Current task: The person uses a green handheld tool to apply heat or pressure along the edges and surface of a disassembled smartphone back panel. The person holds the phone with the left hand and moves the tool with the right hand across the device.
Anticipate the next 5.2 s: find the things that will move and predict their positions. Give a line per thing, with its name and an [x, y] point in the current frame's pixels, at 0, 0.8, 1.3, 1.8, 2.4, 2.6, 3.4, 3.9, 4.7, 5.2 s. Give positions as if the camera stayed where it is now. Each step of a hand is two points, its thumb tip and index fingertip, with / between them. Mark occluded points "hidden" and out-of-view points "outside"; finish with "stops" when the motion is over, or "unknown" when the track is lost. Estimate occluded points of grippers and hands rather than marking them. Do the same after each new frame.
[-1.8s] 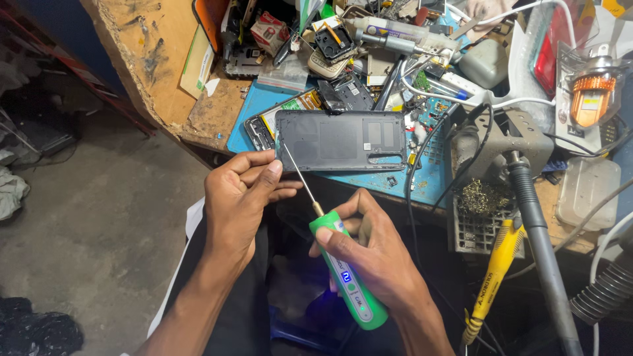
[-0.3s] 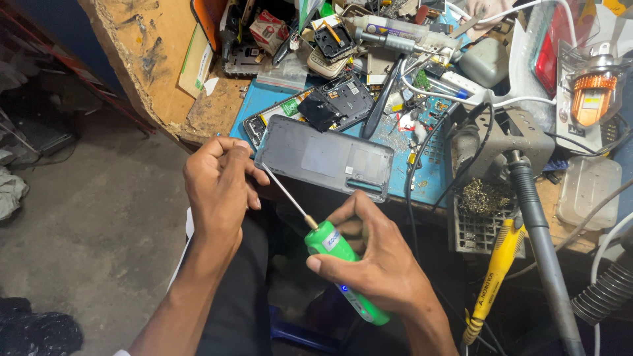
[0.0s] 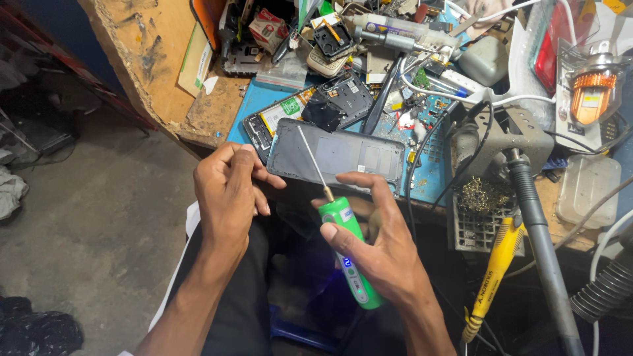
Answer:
green handheld rotary tool with metal rod: [350, 251] [361, 246] [363, 245] [355, 254] [360, 262] [362, 275] [377, 288] [377, 289] [370, 290] [366, 291]
dark smartphone back panel: [335, 156] [338, 159] [331, 148] [333, 141] [332, 128] stops
left hand: [247, 147]/[262, 167] [264, 171]/[265, 174] [278, 171]/[262, 143] [278, 163]/[275, 145] [284, 160]/[272, 148] [285, 160]/[272, 147] [277, 158]/[281, 145] [276, 160]/[277, 143] stops
right hand: [325, 231]/[341, 182] [343, 215]/[346, 175] [348, 211]/[352, 169] [331, 225]/[334, 179] [335, 227]/[335, 201] [334, 240]/[331, 220] [350, 250]/[340, 247] [349, 251]/[340, 251] [341, 251]/[332, 251] [338, 254]/[329, 254]

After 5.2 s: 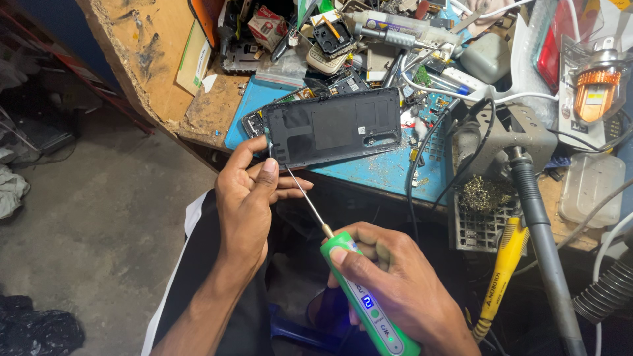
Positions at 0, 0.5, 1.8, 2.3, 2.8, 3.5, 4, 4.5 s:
green handheld rotary tool with metal rod: [366, 293] [366, 293] [369, 293] [375, 291] [382, 290] [374, 291] [369, 292] [367, 293]
right hand: [336, 254]/[328, 254] [336, 257]/[330, 256] [340, 253]/[334, 258] [352, 253]/[343, 254] [352, 244]/[344, 249] [348, 249]/[340, 255] [340, 249]/[334, 253] [339, 252]/[329, 256]

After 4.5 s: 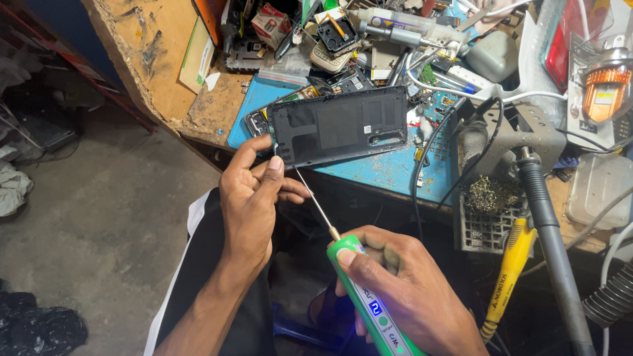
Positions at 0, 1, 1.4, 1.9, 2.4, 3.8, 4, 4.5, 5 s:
left hand: [279, 156]/[278, 139] [280, 157]/[278, 140] [280, 156]/[281, 141] [280, 157]/[281, 142] [281, 156]/[277, 140] [291, 160]/[285, 143] stops
right hand: [343, 254]/[333, 257] [341, 257]/[337, 260] [340, 257]/[336, 260] [349, 249]/[342, 253] [359, 250]/[351, 252] [355, 250]/[349, 252] stops

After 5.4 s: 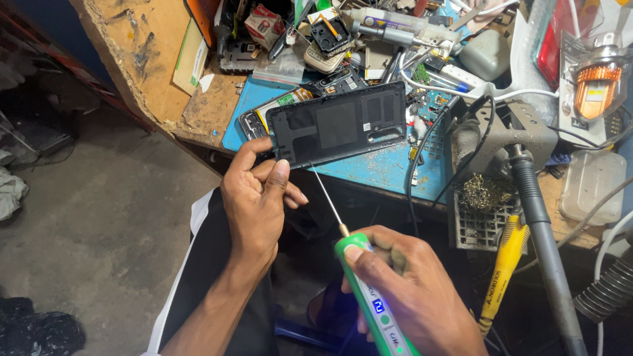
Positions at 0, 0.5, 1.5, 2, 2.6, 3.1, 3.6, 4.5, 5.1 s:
green handheld rotary tool with metal rod: [372, 294] [368, 294] [368, 293] [370, 294] [361, 296] [366, 294] [368, 240] [352, 223] [353, 222]
left hand: [289, 159]/[281, 144] [287, 160]/[281, 145] [287, 160]/[282, 146] [288, 161]/[281, 146] [287, 160]/[281, 148] [287, 161]/[282, 147] [281, 158]/[267, 137] [310, 170]/[306, 167] [302, 159]/[300, 162]
right hand: [350, 251]/[345, 253] [347, 253]/[343, 255] [348, 252]/[343, 254] [345, 250]/[340, 254] [338, 255]/[333, 255] [351, 256]/[346, 256] [362, 206]/[362, 178] [343, 185]/[347, 161] [345, 185]/[349, 162]

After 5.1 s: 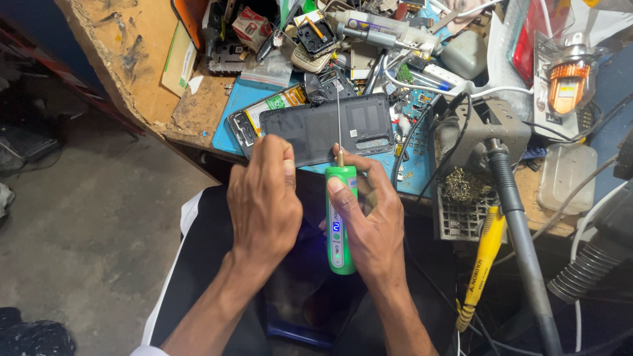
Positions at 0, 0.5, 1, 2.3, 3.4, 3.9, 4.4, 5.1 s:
green handheld rotary tool with metal rod: [341, 218] [344, 216] [351, 215] [352, 276] [341, 288] [347, 287] [350, 286] [353, 286]
dark smartphone back panel: [327, 130] [328, 129] [328, 133] [321, 117] [324, 119] stops
left hand: [290, 158]/[289, 161] [316, 218]/[305, 192] [275, 155]/[255, 140] [287, 141]/[265, 141] [289, 147]/[270, 141] stops
right hand: [332, 182]/[336, 160] [339, 184]/[341, 162] [345, 182]/[348, 159] [348, 231]/[340, 217] [339, 242]/[326, 246] [348, 236]/[334, 248] stops

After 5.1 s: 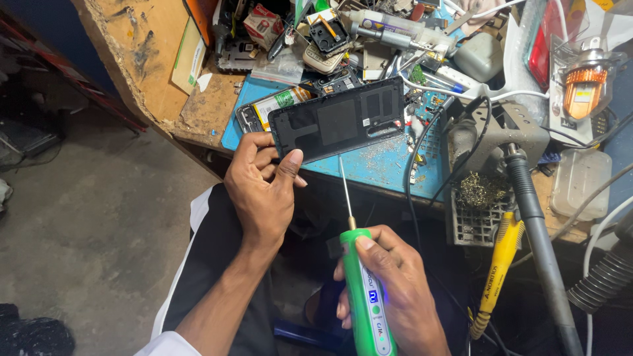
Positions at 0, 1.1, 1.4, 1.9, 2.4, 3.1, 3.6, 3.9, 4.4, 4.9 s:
right hand: [367, 237]/[350, 248] [360, 239]/[345, 254] [360, 238]/[345, 253] [362, 238]/[345, 251] [360, 238]/[343, 251] [357, 241]/[342, 254] [357, 240]/[340, 253] [363, 236]/[339, 252] [368, 231]/[338, 250] [366, 233]/[335, 248]

